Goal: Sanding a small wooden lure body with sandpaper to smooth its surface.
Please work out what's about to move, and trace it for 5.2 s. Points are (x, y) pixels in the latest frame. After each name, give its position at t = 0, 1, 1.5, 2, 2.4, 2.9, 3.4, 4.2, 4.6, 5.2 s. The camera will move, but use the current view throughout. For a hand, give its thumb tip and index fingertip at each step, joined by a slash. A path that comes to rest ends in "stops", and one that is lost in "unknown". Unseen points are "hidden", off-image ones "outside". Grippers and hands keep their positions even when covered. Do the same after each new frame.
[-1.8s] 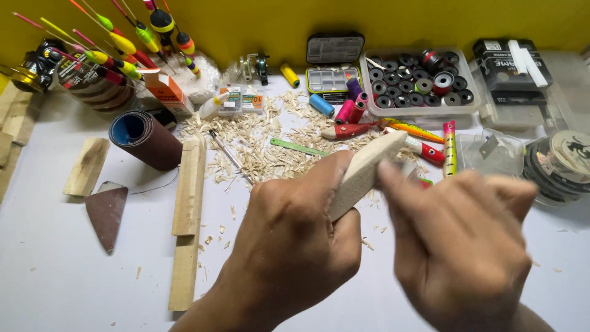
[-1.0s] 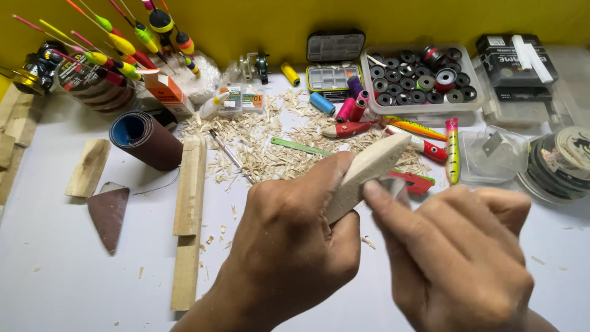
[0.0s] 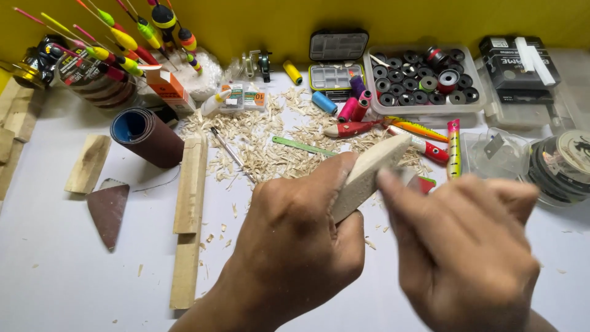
folded maroon sandpaper piece: (406, 179) (403, 171) (402, 180) (398, 182) (404, 163) (411, 160) (382, 196) (384, 201) stops
left hand: (337, 215)/(361, 180) (338, 214)/(355, 180) (338, 213)/(358, 173) (337, 212)/(354, 155) (333, 209)/(358, 156) (334, 210)/(361, 161) (344, 205)/(355, 179) (358, 201)/(357, 195) (348, 209)/(352, 184) (376, 199)/(362, 191)
right hand: (386, 193)/(381, 178) (388, 192)/(378, 169) (383, 199)/(376, 178) (377, 199)/(373, 179) (388, 171)/(380, 162) (395, 170)/(384, 159) (379, 215)/(358, 190) (402, 225)/(364, 193) (405, 223)/(364, 196) (420, 225)/(368, 194)

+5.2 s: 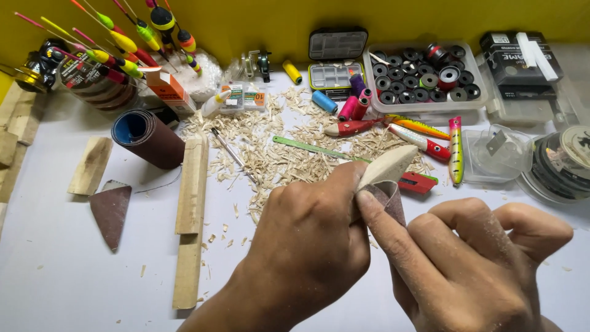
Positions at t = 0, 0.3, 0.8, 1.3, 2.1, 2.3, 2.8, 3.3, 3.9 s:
pale carved wooden lure body: (376, 178) (369, 178) (373, 177) (372, 175) (382, 179) (381, 181) (380, 177) (379, 196) (387, 177)
folded maroon sandpaper piece: (389, 200) (390, 207) (392, 206) (394, 206) (398, 205) (398, 208) (396, 204) (407, 163) hidden
left hand: (378, 197)/(364, 189) (352, 209)/(360, 184) (352, 208)/(362, 180) (351, 210)/(365, 166) (360, 208)/(372, 180) (358, 212)/(366, 188) (338, 213)/(372, 172) (333, 240)/(387, 190) (360, 167)/(373, 122)
right hand: (422, 222)/(369, 192) (398, 215)/(370, 205) (406, 221)/(373, 203) (405, 217)/(372, 204) (417, 224)/(378, 201) (419, 223)/(379, 205) (395, 215)/(399, 228) (425, 171)/(416, 136) (439, 158)/(430, 133)

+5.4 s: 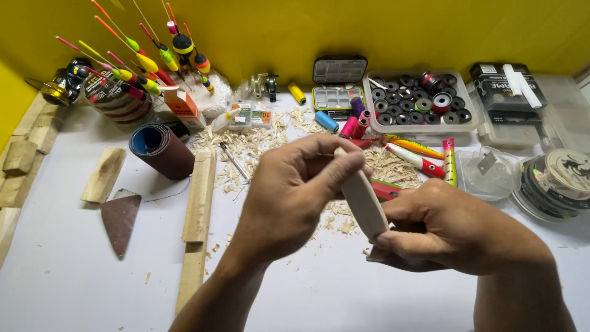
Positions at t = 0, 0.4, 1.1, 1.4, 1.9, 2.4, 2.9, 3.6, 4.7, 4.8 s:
pale carved wooden lure body: (361, 196) (361, 222) (368, 201) (371, 197) (367, 200) (373, 192) (372, 192) (364, 195) stops
folded maroon sandpaper piece: (383, 255) (393, 274) (409, 243) (394, 223) (391, 223) (394, 217) (390, 215) (384, 218) (387, 224) (388, 225)
left hand: (358, 160)/(364, 160) (380, 230)/(371, 221) (365, 226)/(356, 187) (368, 221)/(351, 187) (376, 228)/(373, 186) (357, 212)/(351, 171) (350, 181)/(352, 179) (362, 220)/(362, 184) (376, 221)/(372, 182) (377, 225)/(372, 186)
right hand: (374, 248)/(394, 262) (384, 261)/(398, 277) (412, 234)/(414, 231) (399, 228)/(396, 180) (400, 226)/(385, 183) (404, 223)/(398, 185) (398, 218)/(390, 180) (394, 222)/(387, 186) (398, 229)/(395, 170) (399, 231)/(394, 176)

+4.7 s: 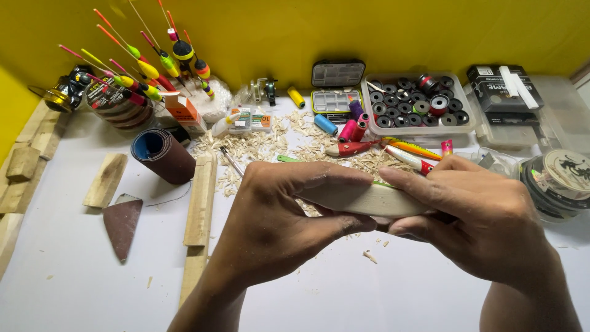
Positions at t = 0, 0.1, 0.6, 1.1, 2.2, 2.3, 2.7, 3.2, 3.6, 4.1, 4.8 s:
pale carved wooden lure body: (363, 200) (363, 201) (361, 202) (359, 198) (362, 202) (364, 203) (368, 198) (361, 172) (348, 170) (355, 175) (354, 182)
folded maroon sandpaper piece: (385, 225) (386, 226) (390, 232) (388, 238) (397, 229) (396, 232) (400, 219) (404, 157) (370, 180) (379, 189) (383, 180)
left hand: (374, 223)/(370, 184) (374, 227)/(369, 188) (377, 228)/(372, 190) (373, 220)/(368, 185) (382, 216)/(369, 194) (377, 205)/(355, 222) (363, 211)/(370, 214) (357, 189)/(361, 184) (355, 188)/(346, 186) (363, 201)/(352, 196) (355, 205)/(349, 204)
right hand: (396, 230)/(392, 172) (397, 232)/(391, 178) (402, 233)/(390, 196) (390, 243)/(382, 198) (407, 225)/(402, 178) (416, 220)/(396, 189) (421, 180)/(406, 178) (394, 184)/(400, 152) (368, 197)/(367, 174) (377, 211)/(371, 185) (379, 199)/(380, 174)

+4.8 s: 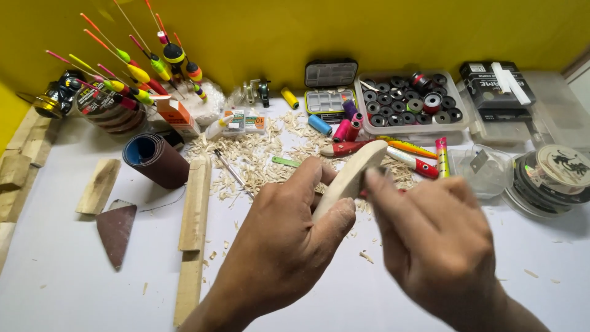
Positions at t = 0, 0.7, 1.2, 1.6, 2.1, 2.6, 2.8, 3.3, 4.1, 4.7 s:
pale carved wooden lure body: (347, 181) (351, 183) (354, 191) (352, 185) (352, 181) (348, 167) (345, 138) (356, 142) (386, 166) (506, 148)
folded maroon sandpaper piece: (375, 179) (383, 161) (384, 161) (382, 175) (376, 193) (419, 179) (404, 192) (392, 211) (401, 226) (392, 196)
left hand: (348, 204)/(342, 204) (357, 209)/(344, 200) (356, 217)/(347, 206) (351, 214)/(343, 208) (350, 211)/(340, 208) (343, 192)/(344, 191) (335, 173)/(336, 166) (351, 167)/(355, 176) (376, 205)/(380, 187) (374, 194)/(354, 206)
right hand: (372, 198)/(372, 172) (385, 175)/(385, 158) (387, 177)/(383, 156) (376, 191)/(373, 172) (371, 209)/(369, 191) (432, 140)/(412, 131) (419, 157)/(398, 146) (388, 179)/(369, 152) (405, 200)/(364, 171) (473, 175)/(470, 154)

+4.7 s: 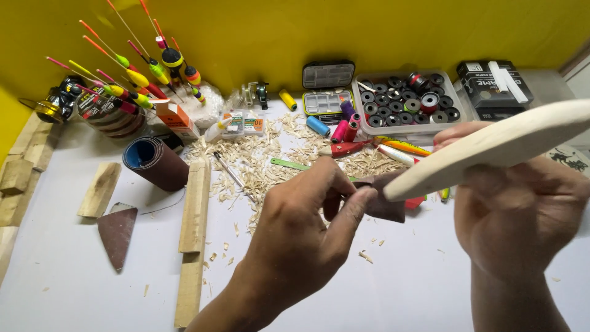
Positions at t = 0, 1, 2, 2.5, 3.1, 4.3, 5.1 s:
pale carved wooden lure body: (493, 148) (373, 156) (359, 181) (360, 187) (365, 160) (362, 196) (376, 217)
folded maroon sandpaper piece: (383, 196) (350, 154) (346, 155) (343, 167) (336, 189) (342, 185) (352, 213)
left hand: (365, 195)/(346, 206) (357, 191)/(350, 127) (334, 199)/(346, 139) (333, 219)/(352, 131) (348, 221)/(347, 140) (352, 235)/(361, 157) (357, 255)/(387, 182)
right hand: (462, 174)/(459, 155) (394, 182)/(401, 158) (396, 180)/(401, 182) (399, 182)/(400, 183) (399, 150)/(403, 161) (386, 176)/(389, 174) (404, 180)/(412, 171)

